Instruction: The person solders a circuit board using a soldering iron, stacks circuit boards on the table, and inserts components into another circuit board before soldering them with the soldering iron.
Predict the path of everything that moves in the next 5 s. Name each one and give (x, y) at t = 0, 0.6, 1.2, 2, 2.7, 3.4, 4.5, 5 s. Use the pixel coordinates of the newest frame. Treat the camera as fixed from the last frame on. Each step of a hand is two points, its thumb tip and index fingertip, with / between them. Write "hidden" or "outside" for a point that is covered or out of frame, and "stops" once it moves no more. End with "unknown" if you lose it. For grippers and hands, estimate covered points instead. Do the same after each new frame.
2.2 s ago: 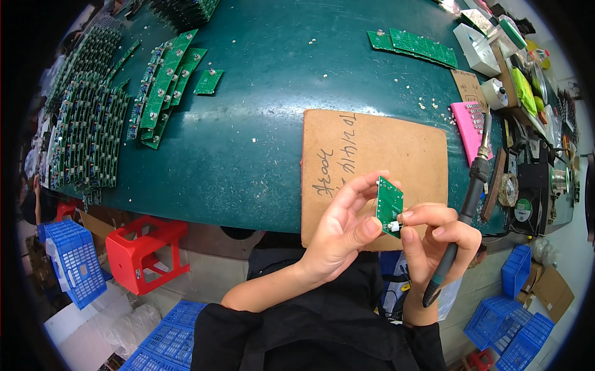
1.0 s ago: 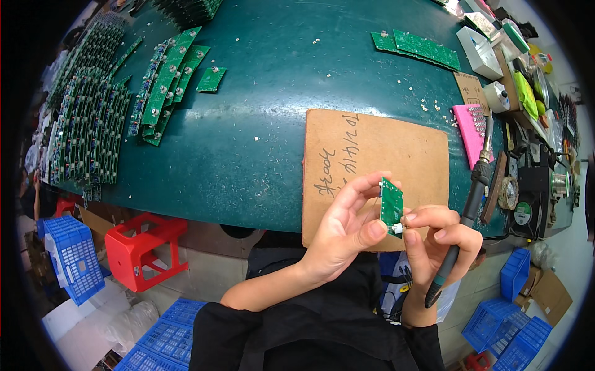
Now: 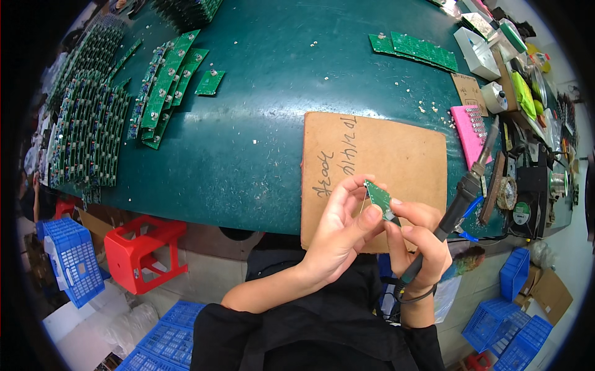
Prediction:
soldering iron: (462, 199) (427, 186) (430, 180) (427, 182) (429, 191) (468, 208) (425, 239) (423, 242)
left hand: (372, 209)/(370, 174) (351, 206)/(348, 183) (350, 201)/(356, 180) (372, 207)/(375, 203) (380, 214)/(387, 196) (377, 210)/(389, 187) (375, 204)/(381, 192) (374, 200)/(379, 196)
right hand: (386, 222)/(408, 225) (386, 201)/(400, 197) (388, 196)/(399, 187) (390, 203)/(399, 193) (393, 214)/(401, 205) (451, 236)/(474, 203) (432, 245)/(432, 239) (432, 251)/(429, 243)

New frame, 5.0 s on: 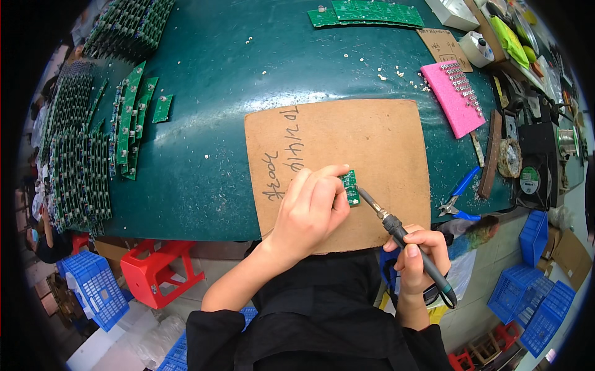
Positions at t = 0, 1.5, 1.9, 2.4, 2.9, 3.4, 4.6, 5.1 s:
soldering iron: (400, 235) (412, 232) (424, 232) (439, 209) (415, 209) (422, 243) (404, 248) (392, 246)
small single green circuit board: (345, 189) (345, 189) (345, 191) (323, 210) (314, 200) (337, 199) stops
thin solder wire: hidden hidden hidden hidden hidden (304, 182) (332, 202) (333, 202)
left hand: (337, 192)/(338, 188) (351, 203)/(353, 174) (351, 205)/(351, 175) (339, 239)/(319, 180) (306, 218)/(311, 172) (320, 200)/(313, 172) (334, 203)/(332, 197) (338, 204)/(336, 195)
right hand: (411, 244)/(409, 235) (426, 237)/(419, 227) (437, 239)/(433, 228) (432, 253)/(425, 225) (369, 253)/(390, 243) (428, 258)/(427, 240) (410, 260)/(410, 244) (398, 257)/(398, 244)

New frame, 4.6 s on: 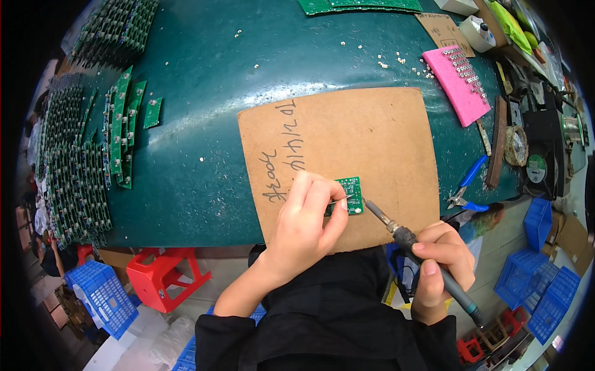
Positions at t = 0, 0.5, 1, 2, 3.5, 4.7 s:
soldering iron: (415, 248) (403, 246) (522, 187) (481, 112) hidden hidden
small single green circuit board: (345, 197) (345, 197) (346, 195) (145, 107) stops
left hand: (339, 201)/(337, 195) (343, 201)/(341, 193) (335, 195)/(332, 178) (373, 102)/(358, 106) outside outside
right hand: (421, 260)/(421, 244) (409, 258)/(408, 243) (517, 184)/(523, 173) (415, 141)/(454, 131) (478, 120)/(497, 124) (477, 119)/(495, 117)

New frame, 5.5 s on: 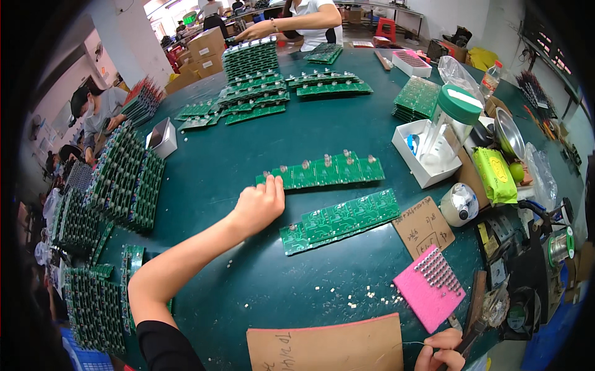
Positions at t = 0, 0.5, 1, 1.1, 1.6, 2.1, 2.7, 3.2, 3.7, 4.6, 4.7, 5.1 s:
soldering iron: (476, 329) (472, 331) (466, 332) hidden hidden hidden hidden hidden (470, 334) (460, 334) (466, 328) (468, 328)
stack of long green circuit board panels: (321, 173) (315, 194) (312, 198) stops
long green circuit board panel: (256, 115) (256, 115) (256, 115) (256, 115) (255, 114) (252, 114) (253, 120) (246, 149) (217, 197) (213, 286) (212, 287) (207, 289)
short green circuit board with knobs: hidden hidden hidden hidden hidden (247, 106) (243, 109) (238, 130) (212, 173) (207, 250) (206, 252) (204, 257)
two-section green circuit board: hidden hidden hidden hidden hidden (268, 98) (270, 106) (266, 135) (241, 179) (232, 190) stops
short green circuit board with knobs: hidden hidden hidden hidden hidden hidden (283, 102) (274, 117) stops
thin solder wire: (414, 343) (399, 344) (407, 344) (410, 342) hidden hidden hidden (411, 341) (406, 341) (363, 359) (362, 360) (366, 353)
left hand: (269, 196)/(275, 177) (263, 220)/(266, 206) (260, 122)/(259, 113) (266, 114)/(267, 101) (264, 109)/(264, 98) (260, 112)/(262, 101) (259, 124)/(260, 112) (247, 157)/(253, 142) (220, 208)/(226, 191) (218, 297)/(224, 282) (218, 297)/(223, 283) (213, 299)/(218, 288)
right hand: (427, 344)/(441, 351) (427, 341)/(438, 349) (433, 340)/(446, 346) (434, 341)/(447, 346) (435, 344)/(445, 347) (432, 342)/(444, 344) (434, 340)/(445, 344) (434, 340)/(448, 347) (432, 341)/(446, 345) (438, 332)/(449, 336) (437, 331)/(448, 336) unknown

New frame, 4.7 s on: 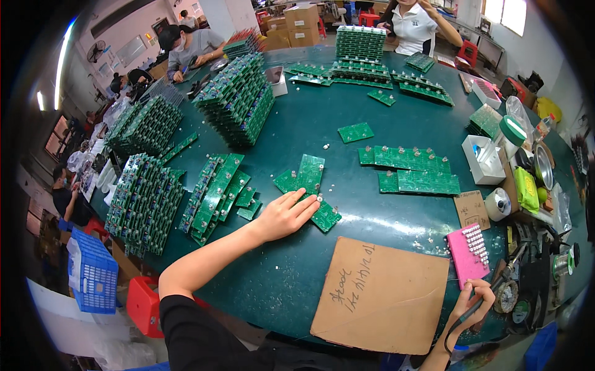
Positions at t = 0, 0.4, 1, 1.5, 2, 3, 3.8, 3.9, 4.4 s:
soldering iron: (491, 288) (492, 287) (494, 287) (518, 309) (511, 364) (418, 330) (406, 338) (406, 336) (395, 322)
two-section green circuit board: (355, 133) (355, 133) (356, 133) (375, 203) (374, 292) stops
thin solder wire: (407, 300) (413, 293) (420, 282) (454, 310) (449, 347) hidden hidden hidden hidden
small metal potentiometer: (326, 147) (326, 147) (326, 147) (326, 147) (331, 191) (339, 361) (356, 341) (356, 341) (351, 332)
left hand: (303, 215)/(315, 203) (299, 215)/(312, 205) (355, 144)/(352, 120) (359, 219)/(369, 193) (329, 145)/(336, 139) (332, 360)/(346, 354) (350, 334)/(360, 337) (351, 335)/(361, 338) (350, 324)/(353, 332)

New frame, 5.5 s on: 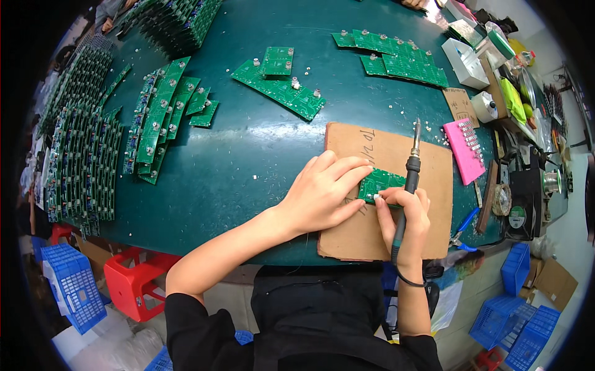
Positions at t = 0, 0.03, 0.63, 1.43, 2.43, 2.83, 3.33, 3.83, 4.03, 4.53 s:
soldering iron: (411, 184) (411, 184) (412, 182) (405, 180) (389, 176) (391, 176) (406, 182) (451, 194) (443, 189) (452, 193)
thin solder wire: hidden hidden hidden hidden hidden hidden hidden (262, 175) (252, 163) (272, 168)
left hand: (356, 202)/(369, 168) (356, 202)/(369, 168) (358, 202)/(370, 170) (358, 202)/(369, 170) (358, 203)/(369, 170) (357, 202)/(368, 170) (326, 177)/(350, 149) (293, 85)/(303, 82) (288, 93)/(287, 91) (304, 94)/(300, 92)
right hand: (380, 200)/(388, 197) (381, 200)/(388, 197) (383, 201)/(390, 197) (383, 204)/(386, 197) (384, 206)/(379, 197) (383, 208)/(378, 196) (390, 213)/(392, 200) (425, 212)/(435, 210) (425, 210)/(431, 207) (428, 206)/(429, 198)

